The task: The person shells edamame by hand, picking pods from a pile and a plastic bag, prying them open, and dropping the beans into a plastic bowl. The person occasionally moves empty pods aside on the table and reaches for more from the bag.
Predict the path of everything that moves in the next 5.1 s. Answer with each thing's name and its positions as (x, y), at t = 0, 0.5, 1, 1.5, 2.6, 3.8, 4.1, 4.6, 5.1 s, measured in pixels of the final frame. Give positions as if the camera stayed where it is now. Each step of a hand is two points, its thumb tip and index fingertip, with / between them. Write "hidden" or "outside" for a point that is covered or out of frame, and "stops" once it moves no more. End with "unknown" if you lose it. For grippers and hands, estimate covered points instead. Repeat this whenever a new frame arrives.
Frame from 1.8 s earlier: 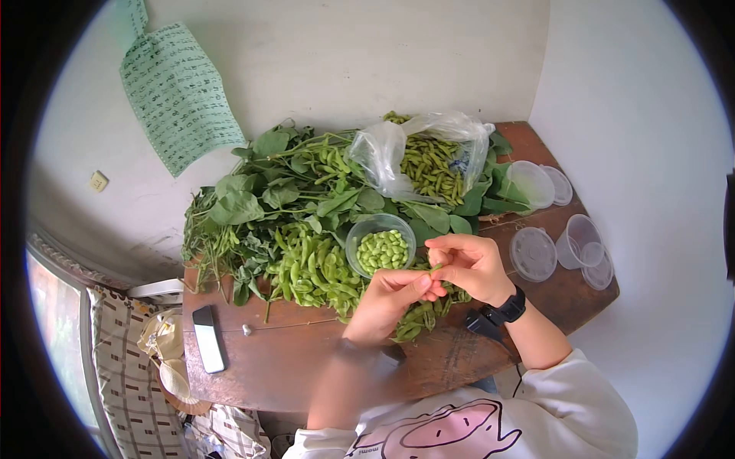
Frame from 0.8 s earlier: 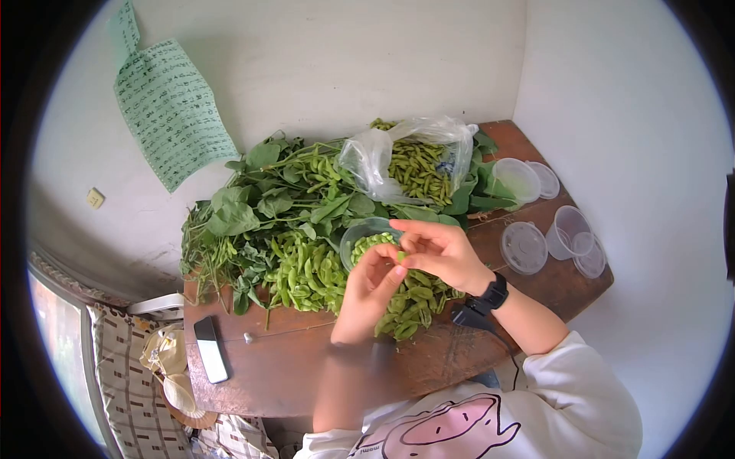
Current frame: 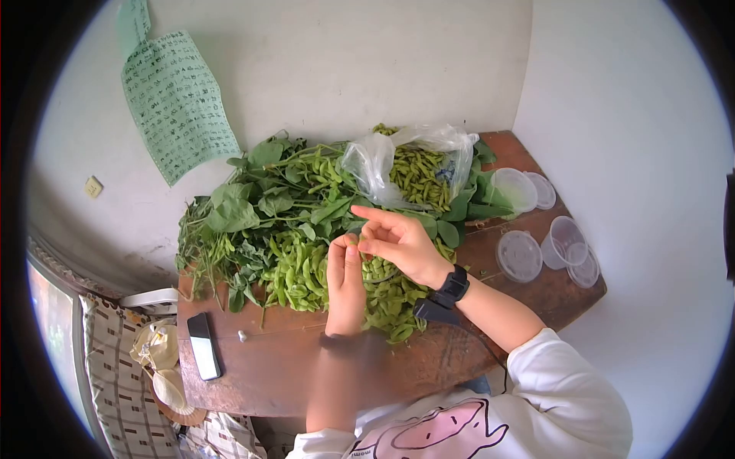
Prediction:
green edamame pod: (359, 242) (353, 252) (346, 244) (353, 247) (382, 254) hidden hidden hidden hidden
green edamame pod: hidden hidden hidden hidden hidden hidden hidden (432, 168) (416, 248)
left hand: (352, 247)/(359, 243) (342, 248)/(352, 243) (337, 246)/(336, 238) (345, 248)/(340, 235) (379, 258)/(356, 254) (308, 247)/(311, 231) (307, 250)/(312, 233) (313, 249)/(320, 236) (405, 260)/(420, 271)
right hand: (364, 249)/(354, 210) (361, 253)/(355, 212) (364, 247)/(351, 230) (366, 249)/(361, 240) (386, 257)/(382, 251) (443, 180)/(439, 180) (432, 190)/(427, 183) (434, 173)/(431, 174) (422, 258)/(408, 255)

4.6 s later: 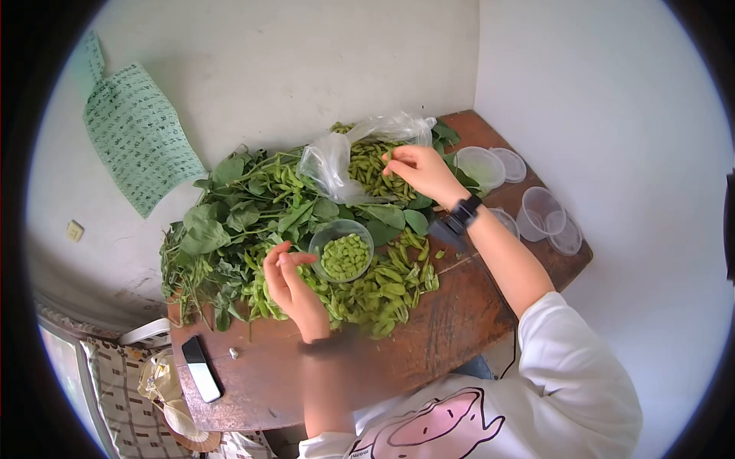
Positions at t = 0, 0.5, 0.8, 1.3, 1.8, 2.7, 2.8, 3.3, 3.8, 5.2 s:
green edamame pod: (388, 158) (377, 242) (392, 240) (391, 258) (396, 268) (389, 256) (388, 257) (387, 255) (385, 255) (345, 247)
left hand: (278, 257)/(284, 244) (368, 255)/(387, 264) (381, 257)/(392, 260) (387, 267)/(397, 272) (392, 280)/(400, 286) (392, 267)/(386, 254) (392, 267)/(385, 254) (387, 266)/(378, 257) (384, 265)/(379, 257) (341, 261)/(340, 256)
right hand: (391, 164)/(388, 164) (384, 250)/(371, 250) (391, 246)/(377, 233) (397, 263)/(381, 253) (399, 272)/(381, 264) (396, 264)/(382, 208) (392, 263)/(382, 207) (394, 265)/(383, 212) (391, 260)/(384, 219) (351, 244)/(335, 235)

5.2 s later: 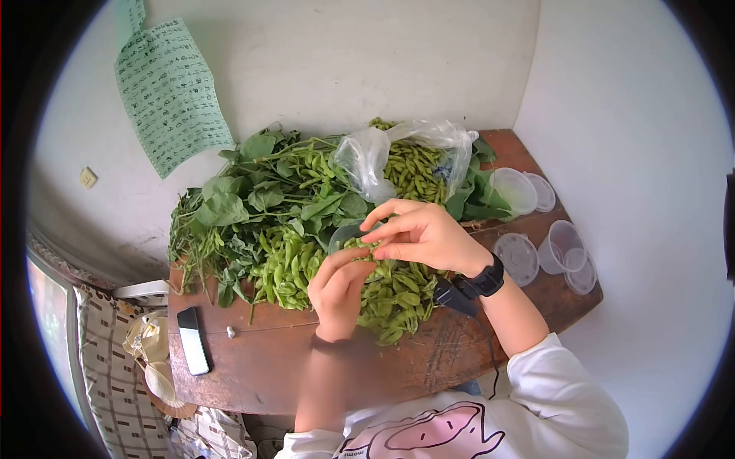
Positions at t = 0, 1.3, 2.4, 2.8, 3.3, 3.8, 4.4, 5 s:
green edamame pod: (373, 251) (382, 269) (381, 266) (386, 279) (386, 283) (388, 288) hidden hidden
left hand: (364, 264)/(366, 258) (369, 270)/(373, 269) (378, 272)/(372, 262) (383, 281)/(377, 276) (381, 285)/(374, 281) (384, 292)/(377, 290) (393, 275)/(388, 272) (308, 252)/(336, 252)
right hand: (381, 249)/(366, 237) (392, 269)/(392, 259) (388, 263)/(381, 260) (400, 282)/(391, 275) (394, 289)/(398, 276) (399, 293)/(399, 285) (436, 188)/(439, 185) (424, 195)/(427, 190)

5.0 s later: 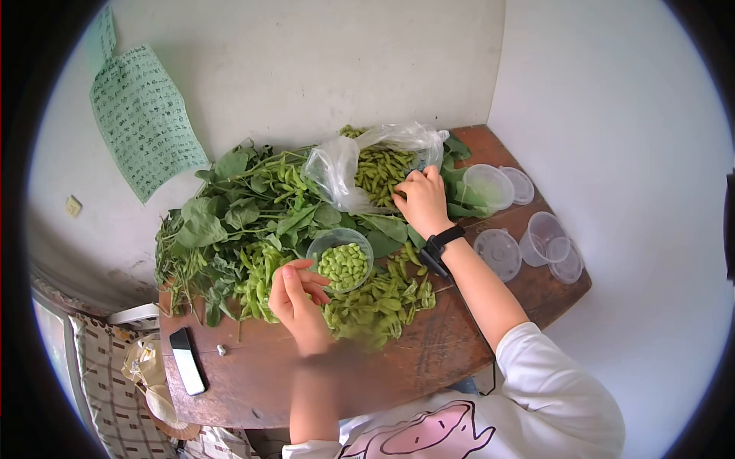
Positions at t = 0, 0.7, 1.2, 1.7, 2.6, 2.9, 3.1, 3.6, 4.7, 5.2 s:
green edamame pod: hidden (372, 214) (377, 276) (396, 287) (398, 285) (393, 277) (392, 277) (387, 278) stops
left hand: (282, 267)/(310, 265) (304, 260)/(324, 254) (367, 280)/(381, 282) (392, 295)/(402, 303) (396, 295)/(406, 295) (392, 285)/(394, 272) (392, 288)/(389, 278) (388, 286)/(384, 278) (386, 286)/(382, 280) (381, 284)/(377, 274)
right hand: (397, 199)/(400, 194) (391, 212)/(384, 204) (383, 283)/(368, 271) (400, 294)/(388, 274) (400, 296)/(384, 251) (396, 286)/(388, 229) (394, 285)/(385, 234) (392, 285)/(383, 237) (390, 288)/(396, 284) (392, 283)/(398, 278)

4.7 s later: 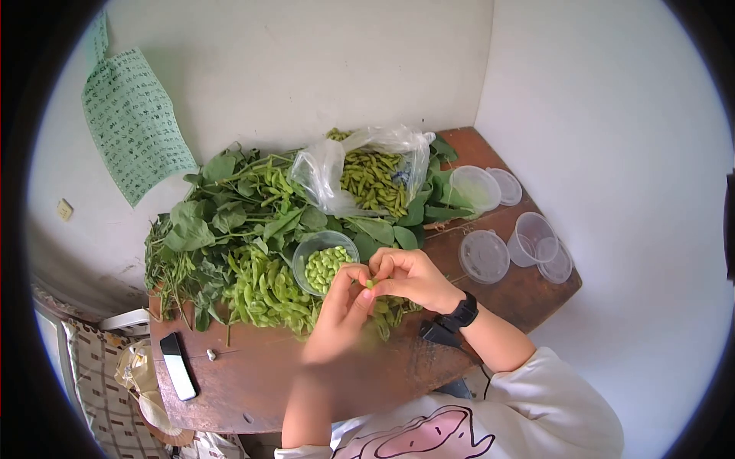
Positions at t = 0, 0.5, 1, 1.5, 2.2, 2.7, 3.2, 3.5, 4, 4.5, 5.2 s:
green edamame pod: (370, 283) (369, 281) (372, 282) (375, 290) (354, 248) (353, 270) (359, 269) (363, 270) (368, 274) stops
left hand: (372, 288)/(368, 282) (366, 286)/(362, 277) (362, 285)/(364, 275) (367, 293)/(366, 286) (328, 274)/(327, 271) (340, 274)/(332, 262) (353, 275)/(347, 264) (359, 278)/(354, 266) (367, 285)/(362, 271) stops
right hand: (376, 290)/(382, 286) (378, 285)/(383, 280) (382, 286)/(375, 278) (384, 295)/(374, 284) (360, 257)/(349, 241) (366, 280)/(359, 265) (368, 280)/(363, 261) (375, 275)/(371, 268) (379, 280)/(377, 276) (379, 277)/(374, 260) (382, 277)/(385, 269)

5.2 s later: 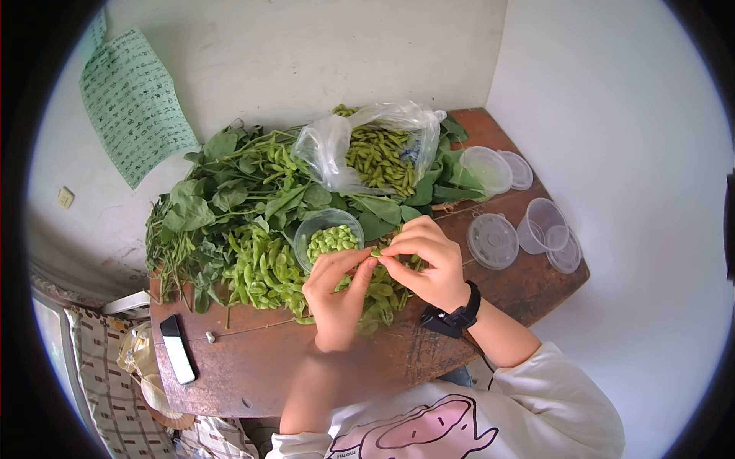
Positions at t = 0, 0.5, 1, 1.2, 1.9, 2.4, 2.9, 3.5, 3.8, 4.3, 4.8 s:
green edamame pod: (377, 252) (376, 257) (399, 227) hidden hidden hidden hidden hidden hidden hidden hidden
green edamame pod: hidden hidden hidden hidden hidden hidden hidden hidden (371, 138) (370, 240) (387, 250)
left hand: (371, 262)/(365, 251) (374, 268)/(373, 246) (350, 253)/(344, 236) (323, 245)/(316, 235) (311, 243)/(309, 235) (299, 246)/(298, 236) (301, 245)/(297, 236) (298, 246)/(292, 236) unknown
right hand: (387, 258)/(391, 251) (385, 263)/(388, 255) (411, 236)/(412, 227) (391, 245)/(386, 239) (392, 166)/(386, 168) (377, 158)/(370, 159) (391, 156)/(385, 159) (361, 152)/(361, 148) (369, 146)/(374, 143) (378, 239)/(366, 238) (392, 256)/(381, 243)

